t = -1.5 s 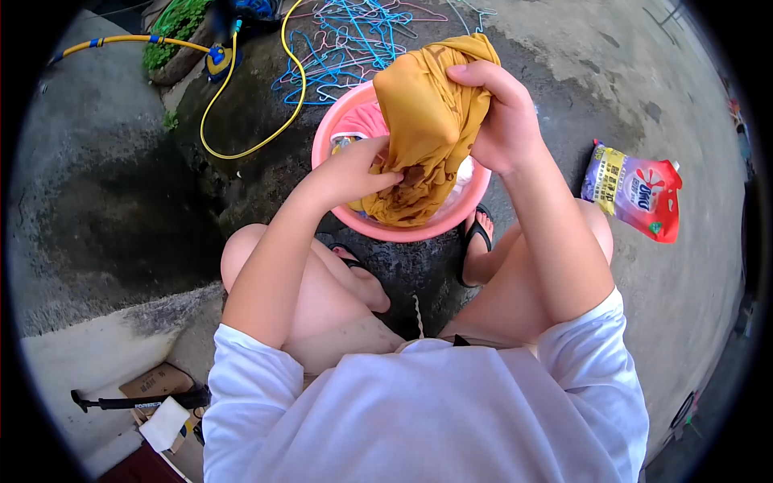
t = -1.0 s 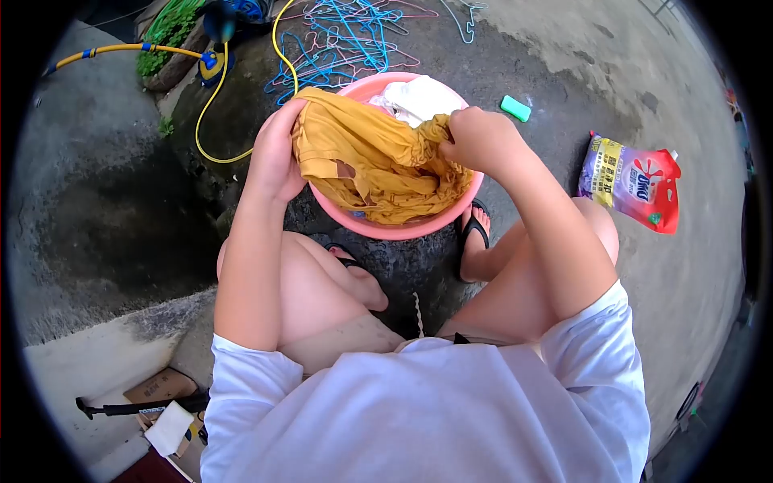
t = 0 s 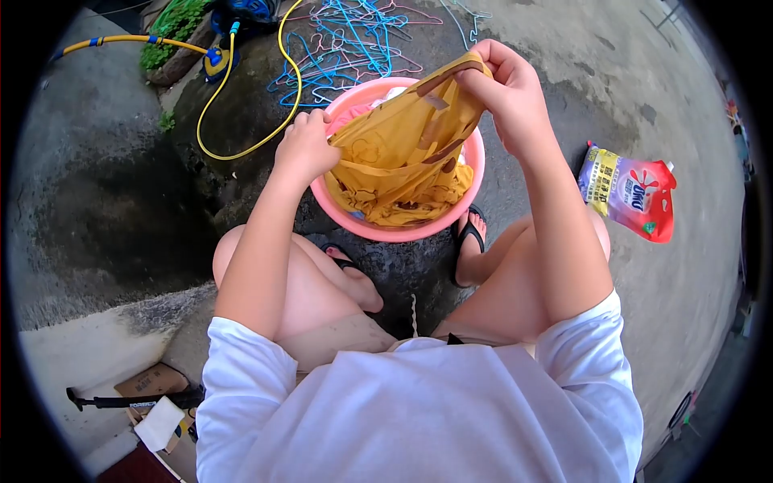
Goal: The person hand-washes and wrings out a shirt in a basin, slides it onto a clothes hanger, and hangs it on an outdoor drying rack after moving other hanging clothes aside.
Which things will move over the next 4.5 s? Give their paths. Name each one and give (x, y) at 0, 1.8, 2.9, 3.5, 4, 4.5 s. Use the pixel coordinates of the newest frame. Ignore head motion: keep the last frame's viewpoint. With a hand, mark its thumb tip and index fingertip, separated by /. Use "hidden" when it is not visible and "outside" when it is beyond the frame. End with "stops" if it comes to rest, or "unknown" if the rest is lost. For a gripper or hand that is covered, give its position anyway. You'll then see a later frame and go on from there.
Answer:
mustard-yellow shirt with cat print: (401, 147) hidden (403, 189) (404, 207) (400, 198) (399, 187)

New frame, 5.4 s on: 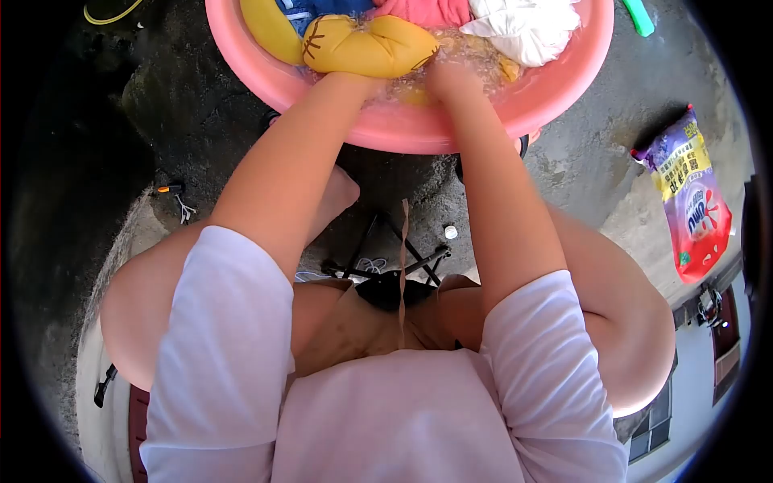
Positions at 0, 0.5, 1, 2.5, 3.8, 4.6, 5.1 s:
mustard-yellow shirt with cat print: (399, 54) (399, 66) (387, 47) (366, 453) outside outside hidden
left hand: (391, 56)/(386, 32) (398, 83)/(390, 68) (397, 82)/(395, 59) unknown
right hand: (425, 72)/(432, 62) (431, 71)/(437, 57) (421, 64)/(430, 37) unknown

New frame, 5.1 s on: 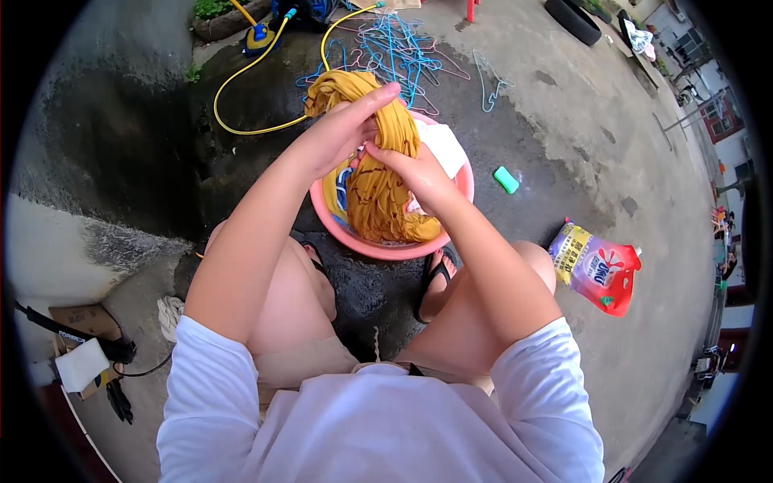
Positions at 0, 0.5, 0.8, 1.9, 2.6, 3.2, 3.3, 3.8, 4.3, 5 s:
mustard-yellow shirt with cat print: (384, 147) (423, 154) (417, 163) (412, 146) (409, 122) (381, 139) (384, 147) (421, 136) (414, 175) (369, 140)
left hand: (392, 87)/(400, 114) (439, 189)/(436, 153) (441, 183)/(438, 163) (419, 190)/(420, 171) (388, 120)/(390, 103) (387, 140)/(397, 94) (392, 151)/(400, 99) (440, 172)/(441, 133) (455, 184)/(455, 152) (384, 103)/(391, 119)
right hand: (369, 147)/(365, 132) (426, 90)/(422, 119) (421, 96)/(423, 125) (412, 90)/(408, 113) (478, 88)/(460, 91) (352, 175)/(374, 95) (361, 153)/(366, 111) (401, 119)/(412, 62) (410, 98)/(408, 99) (365, 185)/(367, 140)

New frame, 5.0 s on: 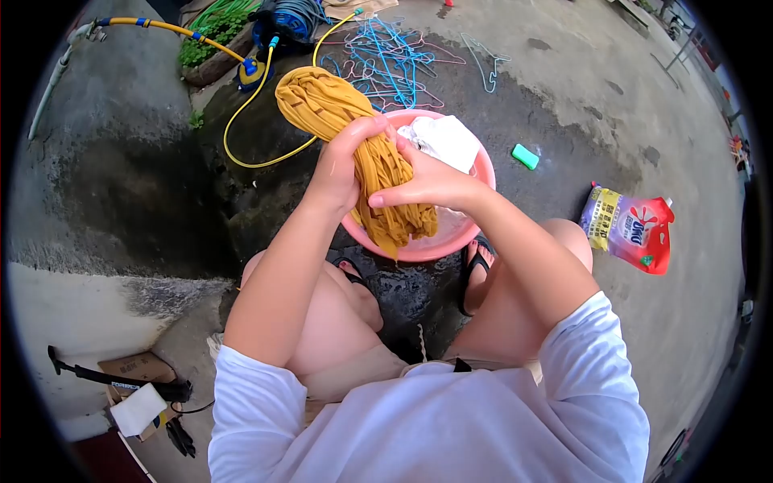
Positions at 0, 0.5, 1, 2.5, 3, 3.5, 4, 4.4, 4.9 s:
mustard-yellow shirt with cat print: (368, 155) (423, 127) (424, 146) (427, 139) (442, 134) (421, 134) (423, 136) (431, 146) (380, 167)
left hand: (372, 117)/(384, 129) (437, 204)/(432, 150) (460, 194)/(451, 154) (451, 183)/(447, 147) (425, 155)/(455, 178) (400, 135)/(430, 144) (409, 149)/(426, 153) (373, 111)/(409, 153) (363, 148)/(364, 113)
right hand: (375, 199)/(370, 153) (414, 120)/(401, 107) (428, 128)/(415, 115) (422, 125)/(416, 117) (450, 106)/(442, 105) (420, 143)/(417, 119) (434, 134)/(426, 119) (414, 177)/(407, 153) (395, 213)/(397, 180)

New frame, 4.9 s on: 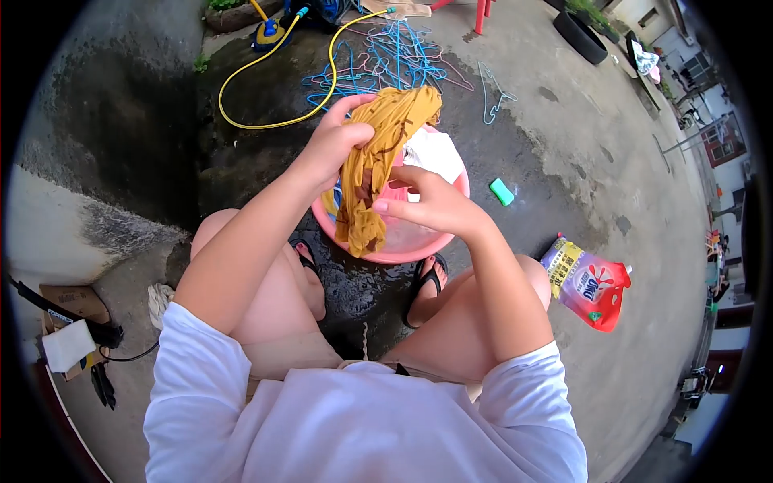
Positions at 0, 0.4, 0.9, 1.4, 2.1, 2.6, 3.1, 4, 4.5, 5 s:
mustard-yellow shirt with cat print: (377, 157) (414, 164) (439, 184) (435, 199) (389, 200) (375, 194) (371, 188) (419, 165) (433, 178) (427, 181)
left hand: (367, 134)/(378, 103) (388, 179)/(411, 117) (453, 222)/(460, 182) (448, 221)/(448, 204) (406, 233)/(399, 237) (374, 210)/(372, 191) (373, 179)/(378, 151) (406, 197)/(391, 126) (437, 213)/(442, 183) (436, 204)/(440, 180)
right hand: (380, 204)/(387, 175) (463, 109)/(445, 99) (452, 118)/(448, 97) (448, 110)/(441, 127) (398, 142)/(391, 111) (403, 198)/(421, 187) (381, 204)/(372, 183) (411, 146)/(404, 122) (420, 153)/(410, 142) (436, 141)/(410, 130)

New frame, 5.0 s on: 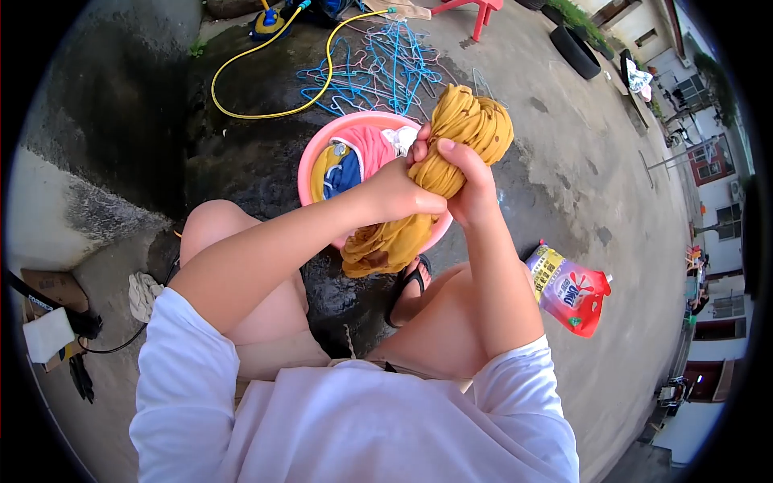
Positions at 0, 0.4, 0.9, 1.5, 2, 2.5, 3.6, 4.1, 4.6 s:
mustard-yellow shirt with cat print: (432, 181) (410, 147) (440, 161) (453, 172) (444, 178) (457, 176) (454, 168) stops
left hand: (438, 204)/(441, 181) (429, 171)/(429, 141) (422, 222)/(423, 167) (448, 208)/(443, 196) (420, 241)/(426, 217) (376, 177)/(391, 213) (410, 157)/(430, 165) (397, 155)/(405, 171) (384, 141)/(383, 152)
right hand: (449, 143)/(421, 130) (369, 197)/(366, 159) (427, 160)/(414, 128) (445, 151)/(438, 148) (461, 134)/(443, 132) (498, 135)/(470, 123) (398, 160)/(414, 133) (412, 167)/(421, 133) (406, 183)/(412, 153)

